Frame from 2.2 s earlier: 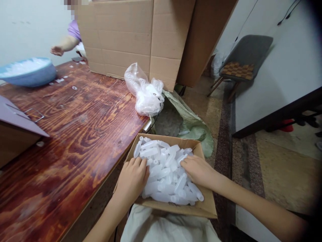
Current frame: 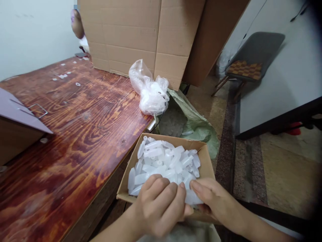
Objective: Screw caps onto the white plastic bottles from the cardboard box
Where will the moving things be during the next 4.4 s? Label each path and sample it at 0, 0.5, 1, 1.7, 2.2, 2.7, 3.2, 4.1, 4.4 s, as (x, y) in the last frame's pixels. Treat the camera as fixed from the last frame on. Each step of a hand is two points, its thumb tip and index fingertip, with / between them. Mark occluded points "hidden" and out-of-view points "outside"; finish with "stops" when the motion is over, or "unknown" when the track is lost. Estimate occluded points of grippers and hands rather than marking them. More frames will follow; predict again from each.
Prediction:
white plastic bottle: (187, 197) (182, 123) hidden hidden hidden hidden hidden hidden hidden
white plastic bottle: hidden hidden hidden (164, 189) (166, 215) (181, 236) (184, 128) hidden hidden
translucent bottle cap: (197, 197) (191, 122) hidden hidden hidden hidden hidden hidden hidden
translucent bottle cap: hidden hidden hidden (180, 188) (190, 221) outside hidden hidden hidden
left hand: (188, 205)/(185, 192) (158, 168)/(157, 168) (159, 195)/(154, 192) (161, 179)/(161, 193) (166, 210)/(168, 221) unknown
right hand: (186, 180)/(199, 205) (185, 142)/(179, 146) (169, 183)/(169, 185) (178, 192)/(174, 187) outside/(190, 206) outside/(199, 231) (195, 156)/(201, 140) (188, 171)/(181, 165) (190, 178)/(182, 171)

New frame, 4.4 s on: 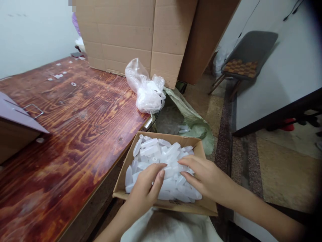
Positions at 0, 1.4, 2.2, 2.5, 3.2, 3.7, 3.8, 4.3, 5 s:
white plastic bottle: (167, 172) (171, 189) (179, 204) (175, 206) hidden hidden hidden hidden hidden
translucent bottle cap: hidden (182, 190) (195, 211) hidden hidden hidden hidden hidden hidden
left hand: (163, 173)/(169, 168) (167, 174)/(162, 188) (169, 183)/(169, 202) (168, 196)/(171, 190) (136, 171)/(135, 171) (139, 173)/(135, 178) (139, 172)/(136, 178) (137, 173)/(136, 175) (142, 170)/(147, 176)
right hand: (184, 172)/(176, 165) (183, 194)/(180, 191) (196, 223)/(185, 201) unknown

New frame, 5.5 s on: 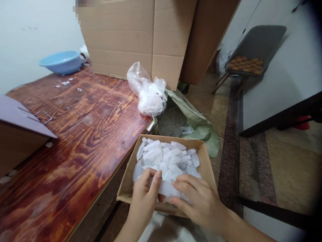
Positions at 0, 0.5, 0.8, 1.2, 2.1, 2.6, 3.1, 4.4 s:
white plastic bottle: (167, 189) (172, 191) (173, 190) (184, 163) hidden hidden hidden hidden
white plastic bottle: hidden hidden hidden hidden hidden (171, 174) (181, 189) (187, 161)
translucent bottle cap: (178, 192) (182, 195) (184, 195) (194, 163) hidden hidden hidden hidden
translucent bottle cap: hidden hidden hidden hidden (194, 184) (186, 187) (194, 193) (197, 162)
left hand: (161, 172)/(161, 184) (162, 170)/(160, 185) (164, 168)/(163, 185) (177, 161)/(178, 157) (152, 160)/(149, 161) (165, 159)/(167, 161) (175, 176)/(175, 187) (182, 160)/(184, 153)
right hand: (172, 195)/(173, 188) (195, 200)/(177, 187) (188, 211)/(182, 187) (191, 178)/(181, 179) (196, 171)/(188, 179) (185, 189)/(185, 183) (190, 196)/(189, 191) (198, 174)/(187, 168)

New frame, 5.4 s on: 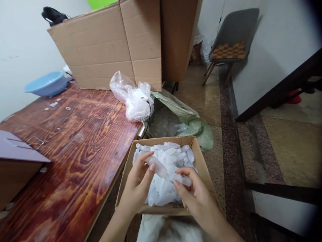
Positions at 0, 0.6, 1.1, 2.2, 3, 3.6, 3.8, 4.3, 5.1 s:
white plastic bottle: (157, 167) (169, 197) (173, 190) (172, 201) hidden hidden hidden hidden hidden
white plastic bottle: hidden hidden hidden hidden hidden (172, 183) (177, 195) (178, 204) (161, 126)
translucent bottle cap: (178, 178) (183, 199) (186, 189) (189, 205) hidden hidden hidden hidden hidden
translucent bottle cap: hidden hidden hidden hidden (192, 208) (183, 182) (184, 187) (187, 207) (167, 123)
left hand: (153, 165)/(153, 155) (164, 179)/(165, 203) (165, 185)/(173, 185) (164, 185)/(171, 209) (154, 159)/(149, 159) (175, 188)/(175, 179) (174, 186)/(175, 188) (172, 191)/(179, 187) (163, 133)/(161, 128)
right hand: (175, 180)/(174, 177) (182, 207)/(176, 195) (184, 189)/(179, 184) (190, 216)/(189, 208) (192, 201)/(178, 200) (188, 185)/(179, 175) (191, 197)/(177, 192) (191, 232)/(182, 200) (189, 182)/(185, 184)

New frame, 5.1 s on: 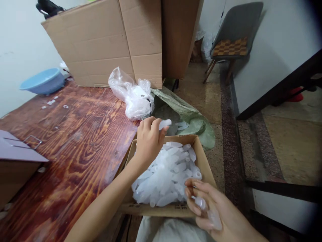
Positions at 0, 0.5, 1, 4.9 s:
translucent bottle cap: (200, 202) (205, 194) (186, 190) hidden
left hand: (164, 132)/(162, 128) (161, 155)/(160, 153) (173, 169)/(173, 177) unknown
right hand: (192, 184)/(188, 186) (206, 187)/(192, 179) (180, 193)/(174, 182) (219, 191)/(206, 181)

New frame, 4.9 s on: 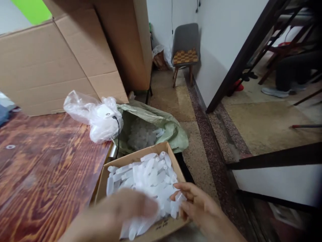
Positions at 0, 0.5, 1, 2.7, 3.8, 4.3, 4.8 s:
white plastic bottle: hidden hidden (154, 198) (142, 233) hidden hidden hidden
translucent bottle cap: (180, 199) (176, 197) (174, 203) (159, 222) hidden hidden hidden
right hand: (180, 199)/(173, 190) (177, 200)/(171, 191) (176, 209)/(171, 201) (149, 216)/(155, 222) (151, 193)/(152, 189) (145, 190)/(147, 186) unknown

